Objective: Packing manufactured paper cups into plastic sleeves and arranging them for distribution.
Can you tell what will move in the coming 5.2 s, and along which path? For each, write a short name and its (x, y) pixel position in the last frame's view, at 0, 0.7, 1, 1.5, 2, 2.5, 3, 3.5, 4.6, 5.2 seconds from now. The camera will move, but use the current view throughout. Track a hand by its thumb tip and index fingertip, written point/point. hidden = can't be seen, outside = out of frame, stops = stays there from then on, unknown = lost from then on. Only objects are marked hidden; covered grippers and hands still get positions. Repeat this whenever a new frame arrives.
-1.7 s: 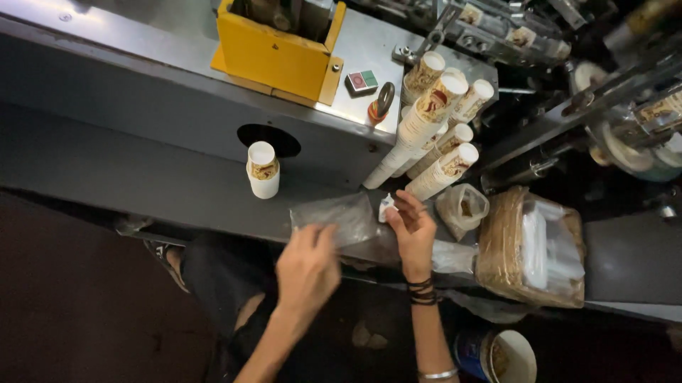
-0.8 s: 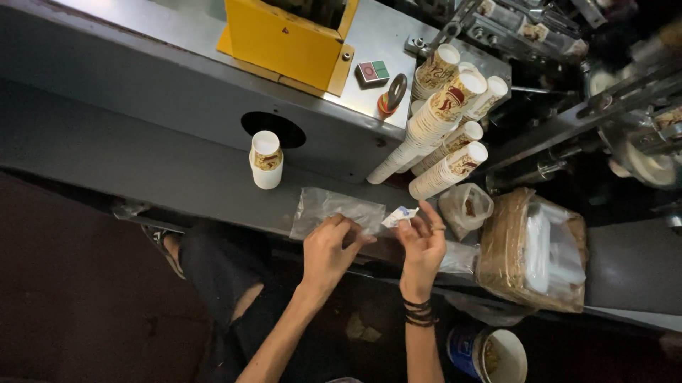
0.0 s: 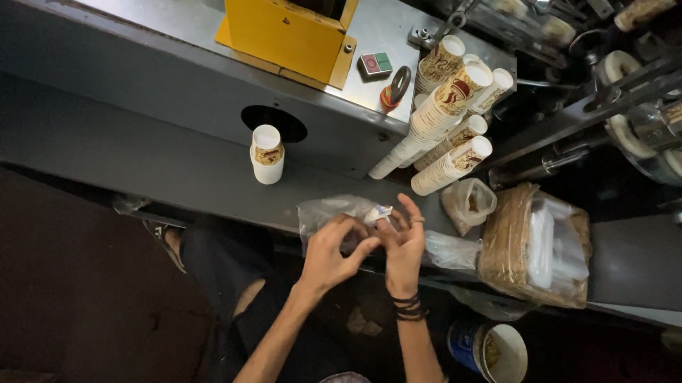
clear plastic bag: (336, 216) (338, 214) (334, 212) (326, 207) (360, 215) (363, 212) (375, 228) (362, 234) (377, 261) (358, 246)
small white packet: (378, 214) (379, 214) (368, 218) (357, 218) (329, 222) (348, 227) (350, 227) (341, 232) (332, 263) (316, 248)
left hand: (376, 242)/(363, 234) (364, 229)/(362, 226) (359, 221)/(358, 227) (350, 219)/(350, 224) (357, 216)/(354, 215) (370, 225)/(366, 218) (328, 247)/(315, 222) (333, 245)/(334, 235) (353, 267)/(348, 264) (337, 254)/(336, 247)
right hand: (379, 222)/(399, 196) (380, 223)/(405, 196) (371, 229)/(400, 198) (372, 225)/(401, 186) (374, 215)/(396, 175) (361, 236)/(387, 202) (371, 232)/(366, 225) (346, 251)/(348, 233) (503, 221)/(510, 208) unknown

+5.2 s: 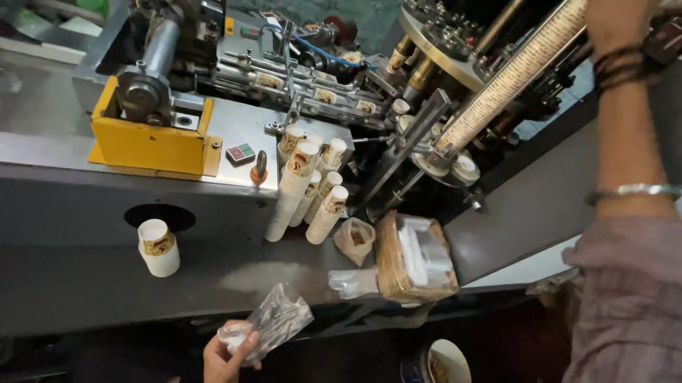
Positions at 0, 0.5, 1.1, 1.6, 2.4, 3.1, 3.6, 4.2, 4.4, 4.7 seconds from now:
clear plastic bag: (273, 321) (267, 316) (244, 323) (245, 326) (238, 327) (243, 322) (266, 303) (221, 258) (225, 254) (225, 254)
small white packet: (232, 338) (228, 337) (204, 346) (206, 349) (199, 347) (206, 341) (232, 322) (234, 279) (229, 278) (229, 278)
tall stack of paper cups: hidden (500, 59) (323, 332) (339, 228) (317, 197) (309, 202) stops
short stack of paper cups: hidden hidden hidden hidden hidden (288, 255) (283, 241) stops
left hand: (254, 337)/(253, 330) (250, 331)/(249, 326) (226, 338)/(227, 337) (231, 341)/(230, 339) (228, 341)/(228, 341) (231, 340)/(231, 340) (252, 327)/(251, 322) (235, 299)/(222, 282) (237, 296)/(214, 277) (287, 305)/(264, 273)

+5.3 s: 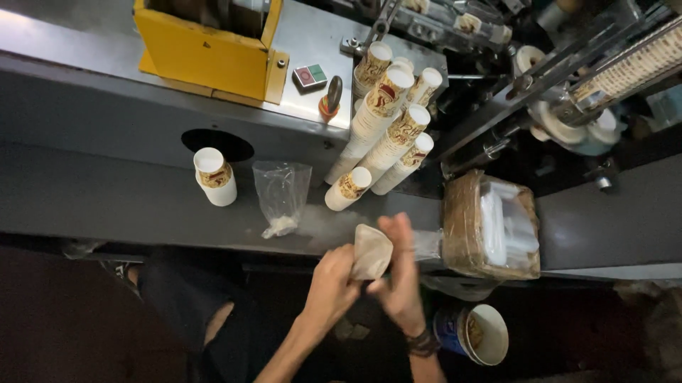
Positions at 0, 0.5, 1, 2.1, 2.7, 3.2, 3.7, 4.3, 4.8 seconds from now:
clear plastic bag: (281, 195) (281, 195) (281, 195) (281, 195) (281, 195) (294, 185) (316, 230) (333, 261) (358, 373)
small white packet: (280, 226) (280, 226) (280, 226) (280, 226) (280, 226) (285, 219) (300, 265) (315, 311) outside
small plastic bag with brown contents: (370, 254) (379, 265) (361, 271) (354, 281) (443, 206) (435, 181) stops
left hand: (359, 274)/(362, 256) (362, 299)/(354, 271) (340, 297)/(351, 272) (333, 301)/(348, 274) (335, 267)/(305, 231) (298, 220)/(266, 198) (259, 299)/(256, 285) outside outside
right hand: (371, 261)/(390, 220) (388, 251)/(371, 255) (371, 256)/(358, 259) (355, 256)/(355, 244) (423, 206)/(440, 190) (408, 201)/(438, 179) (299, 222)/(289, 224) (329, 250)/(317, 250) (354, 369)/(343, 369)

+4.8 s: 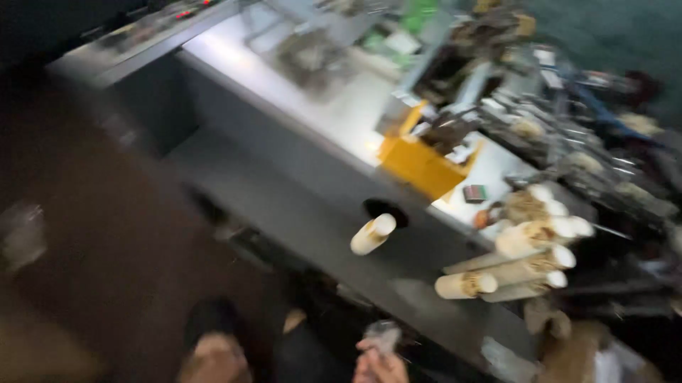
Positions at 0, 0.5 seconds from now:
clear plastic bag: (380, 338) outside
small white packet: (407, 331) outside
right hand: (376, 340)/(369, 336) outside

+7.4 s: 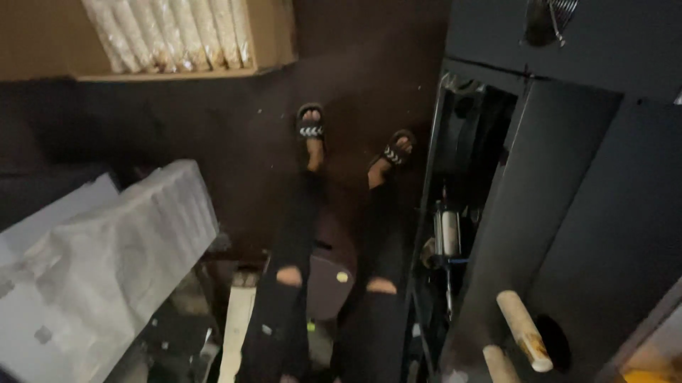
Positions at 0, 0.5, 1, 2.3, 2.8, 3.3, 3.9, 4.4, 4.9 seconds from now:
left hand: (262, 378)/(253, 368) (255, 297)/(248, 295) (242, 253)/(237, 250) (422, 288)/(423, 281) outside (433, 369)/(446, 354) outside outside outside

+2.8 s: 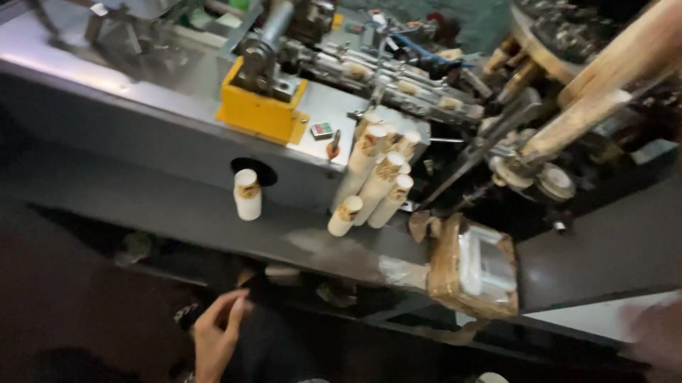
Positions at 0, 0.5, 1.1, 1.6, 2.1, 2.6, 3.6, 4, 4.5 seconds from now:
tall stack of paper cups: (629, 53) (236, 350) (290, 198) (282, 185) (307, 177) (295, 210) (266, 210) (280, 208) (278, 206)
left hand: (240, 302)/(243, 291) (182, 313)/(193, 298) (281, 242)/(260, 224) (268, 217)/(242, 207) (264, 227)/(244, 218) (298, 235)/(276, 216) (246, 231)/(239, 224) (294, 232)/(271, 214) (290, 227)/(265, 214)

